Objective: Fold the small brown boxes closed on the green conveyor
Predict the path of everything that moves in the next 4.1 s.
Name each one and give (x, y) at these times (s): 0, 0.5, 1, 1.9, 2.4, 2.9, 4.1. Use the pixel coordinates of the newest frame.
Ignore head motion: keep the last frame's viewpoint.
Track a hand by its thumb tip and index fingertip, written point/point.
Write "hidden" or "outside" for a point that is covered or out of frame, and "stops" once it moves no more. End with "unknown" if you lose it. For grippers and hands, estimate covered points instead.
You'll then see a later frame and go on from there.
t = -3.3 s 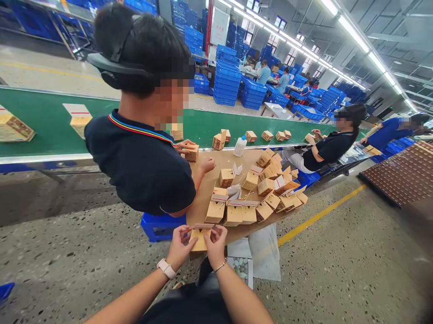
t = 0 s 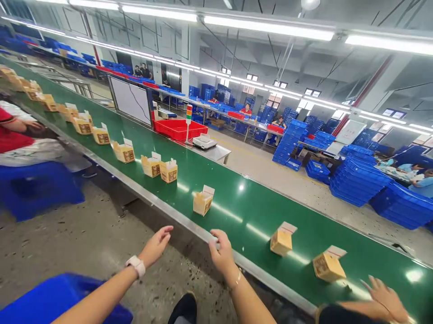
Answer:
small brown box: (202, 202) (210, 205) (215, 204) (244, 182) stops
small brown box: (168, 171) (168, 171) (168, 171) (187, 182) (196, 179) (201, 178) (211, 195)
left hand: (172, 238)/(175, 232) (197, 225)/(206, 220) (209, 226)/(207, 223) (177, 205)/(185, 200) (193, 209)/(197, 206) (192, 205)/(193, 203) (212, 221)/(211, 219)
right hand: (206, 248)/(205, 237) (202, 232)/(208, 218) (212, 235)/(218, 237) (180, 211)/(188, 199) (189, 218)/(207, 203) (205, 212)/(209, 200) (212, 225)/(218, 229)

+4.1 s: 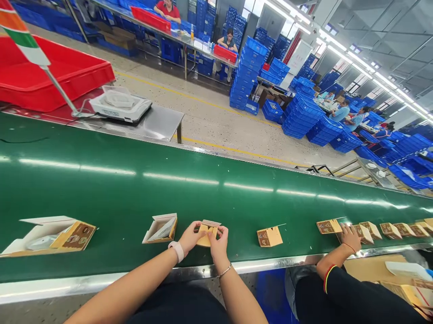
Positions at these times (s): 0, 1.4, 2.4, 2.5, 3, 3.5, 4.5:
small brown box: (208, 233) (205, 222) stops
small brown box: (54, 237) (54, 237) (70, 225) (36, 225) outside stops
left hand: (208, 230)/(205, 225) (178, 247)/(176, 245) unknown
right hand: (209, 230)/(216, 228) (190, 239)/(199, 227) (177, 230)/(186, 223) (162, 236)/(173, 224) (171, 244)/(183, 229) (81, 248)/(83, 224) unknown

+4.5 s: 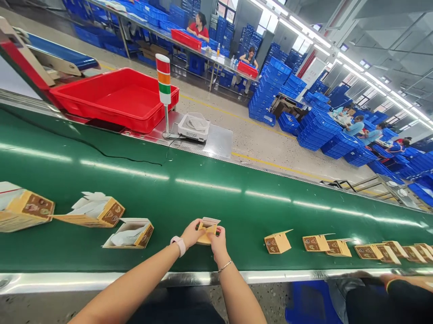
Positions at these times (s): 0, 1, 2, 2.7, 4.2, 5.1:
small brown box: (208, 231) (285, 234) stops
small brown box: (130, 235) (154, 229) (242, 234) stops
small brown box: (95, 211) (95, 211) (158, 208) (174, 230) (200, 226) (210, 222)
small brown box: (24, 209) (24, 209) (24, 209) (24, 209) (24, 209) (171, 220)
left hand: (208, 228)/(207, 223) (174, 231)/(170, 224) (154, 217)/(157, 205) (147, 244)/(157, 229) (194, 233)/(200, 227) (181, 224)/(187, 221)

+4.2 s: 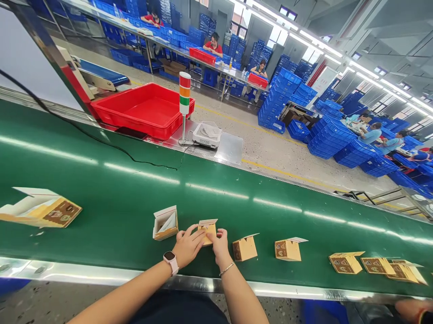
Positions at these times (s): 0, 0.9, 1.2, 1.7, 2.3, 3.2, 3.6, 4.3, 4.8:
small brown box: (208, 231) (214, 221) stops
small brown box: (166, 223) (187, 223) (189, 223) (192, 215) stops
small brown box: (44, 209) (44, 209) (44, 209) (44, 209) (135, 217) (135, 212) (114, 207) stops
small brown box: hidden outside outside outside outside outside outside (13, 183) (5, 194)
left hand: (201, 238)/(207, 233) (188, 228)/(194, 226) (192, 224)/(189, 214) (143, 247)/(142, 242) (128, 232)/(142, 227) (164, 216)/(166, 211) (154, 219)/(156, 216) (80, 218)/(97, 207) (94, 225)/(107, 220)
right hand: (206, 232)/(216, 231) (191, 226)/(191, 230) (201, 224)/(207, 221) (169, 245)/(182, 227) (136, 231)/(141, 220) (166, 216)/(172, 215) (191, 211)/(196, 213) (80, 221)/(88, 205) (78, 227)/(88, 221)

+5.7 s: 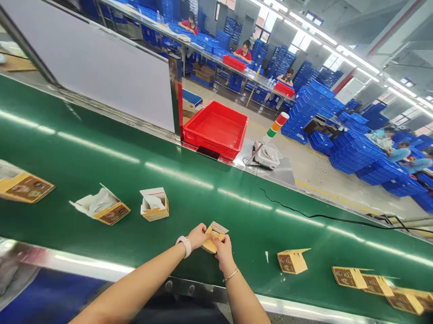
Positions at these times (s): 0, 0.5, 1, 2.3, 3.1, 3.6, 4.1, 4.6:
small brown box: (215, 238) (241, 237) stops
small brown box: (155, 205) (155, 205) (170, 203) (191, 206) stops
small brown box: (103, 207) (103, 207) (103, 207) (158, 209) (170, 216) (160, 200) stops
small brown box: (24, 184) (24, 184) (24, 184) (24, 184) (24, 184) (78, 189) (103, 195) (136, 207)
left hand: (213, 235)/(206, 232) (160, 229)/(156, 214) (182, 220)/(188, 217) (171, 228)/(179, 220) (185, 220)/(183, 216) (122, 226)/(128, 212) (151, 212)/(148, 204) unknown
right hand: (213, 235)/(219, 240) (175, 230)/(184, 212) (179, 221)/(178, 222) (167, 232)/(167, 224) (193, 225)/(201, 221) (125, 232)/(132, 211) (155, 210)/(158, 222) (176, 213)/(190, 213)

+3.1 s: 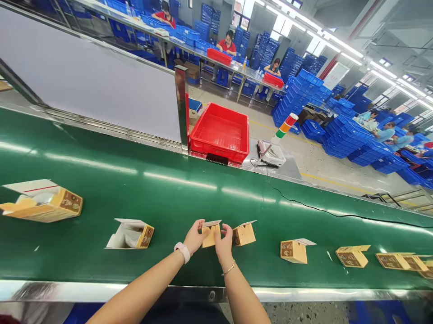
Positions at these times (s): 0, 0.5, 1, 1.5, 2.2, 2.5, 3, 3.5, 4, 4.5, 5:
small brown box: (210, 234) (209, 224) (209, 224) (209, 224) (209, 224) (209, 224) (209, 224) hidden hidden hidden hidden
small brown box: (132, 236) (157, 229) (167, 228) (182, 230) (160, 221) (160, 221) (160, 221) hidden hidden hidden hidden
small brown box: (44, 202) (44, 202) (44, 202) (44, 202) (65, 181) (83, 183) (45, 180) stops
small brown box: outside outside outside outside outside outside outside (49, 198) (69, 213) (89, 214) (101, 215)
left hand: (209, 230)/(205, 225) (152, 247)/(153, 231) (175, 227)/(168, 219) unknown
right hand: (216, 233)/(222, 228) (157, 252)/(159, 230) (178, 225)/(183, 236) (199, 224)/(211, 222) (141, 214)/(140, 211) (152, 208)/(161, 204) (163, 205)/(175, 199) (66, 223)/(65, 209) (98, 197)/(97, 198) (97, 214)/(110, 210) (103, 234)/(117, 206)

